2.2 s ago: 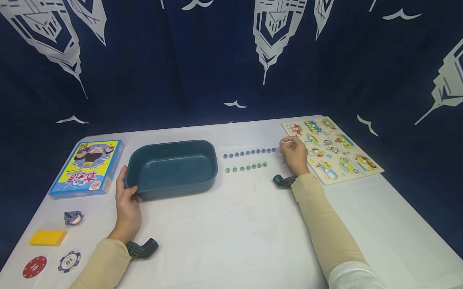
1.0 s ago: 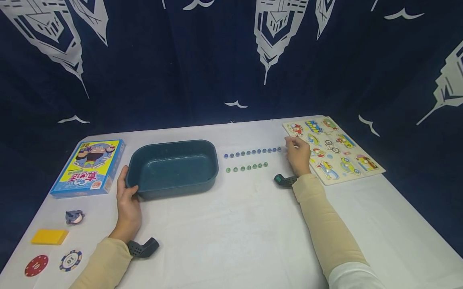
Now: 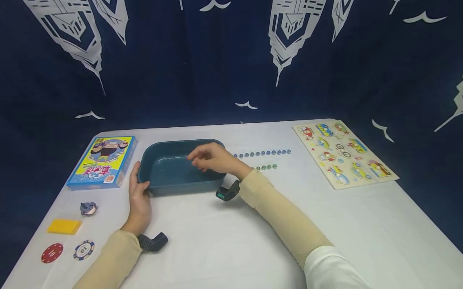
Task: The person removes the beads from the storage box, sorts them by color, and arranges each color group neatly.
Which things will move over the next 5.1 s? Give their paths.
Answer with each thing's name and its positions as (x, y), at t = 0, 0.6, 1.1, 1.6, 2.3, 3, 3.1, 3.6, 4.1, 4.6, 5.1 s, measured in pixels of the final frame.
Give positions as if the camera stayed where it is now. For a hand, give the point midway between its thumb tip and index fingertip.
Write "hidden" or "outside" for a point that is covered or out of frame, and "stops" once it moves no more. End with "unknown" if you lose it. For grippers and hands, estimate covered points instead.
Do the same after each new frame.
green glass bead: hidden hidden hidden hidden (212, 157) (266, 155) (272, 156) (280, 162) stops
right hand: (197, 161) (170, 183) (161, 188) (162, 180) (218, 158) (272, 156) (276, 157) (285, 163) (286, 164) (286, 157) (246, 156)

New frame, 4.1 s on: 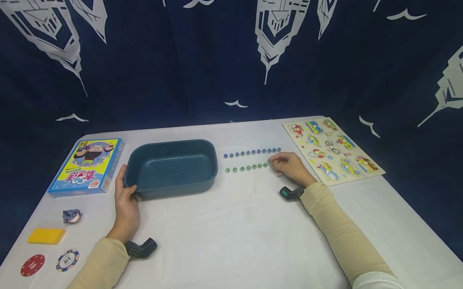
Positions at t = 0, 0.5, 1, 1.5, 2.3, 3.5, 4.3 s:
green glass bead: hidden hidden hidden hidden hidden (255, 156) (276, 160)
right hand: (276, 163) (276, 155) (235, 156) (199, 175) (204, 180) (260, 153) (283, 160)

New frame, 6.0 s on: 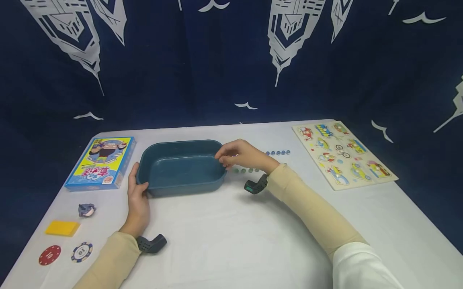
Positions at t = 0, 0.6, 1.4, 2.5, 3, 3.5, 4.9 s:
green glass bead: hidden hidden hidden (227, 156) (273, 157) (292, 159) hidden
right hand: (224, 160) (210, 181) (212, 182) (232, 155) (277, 156) (297, 158) (274, 154)

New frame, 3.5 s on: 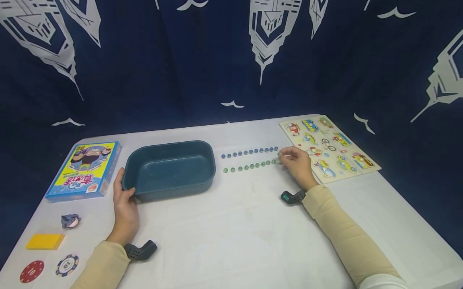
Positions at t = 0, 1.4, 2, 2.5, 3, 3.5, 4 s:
blue glass bead: hidden hidden hidden hidden hidden (200, 161) (248, 139)
right hand: (285, 154) (261, 152) (203, 168) (204, 181) (205, 179) (207, 164) (254, 140)

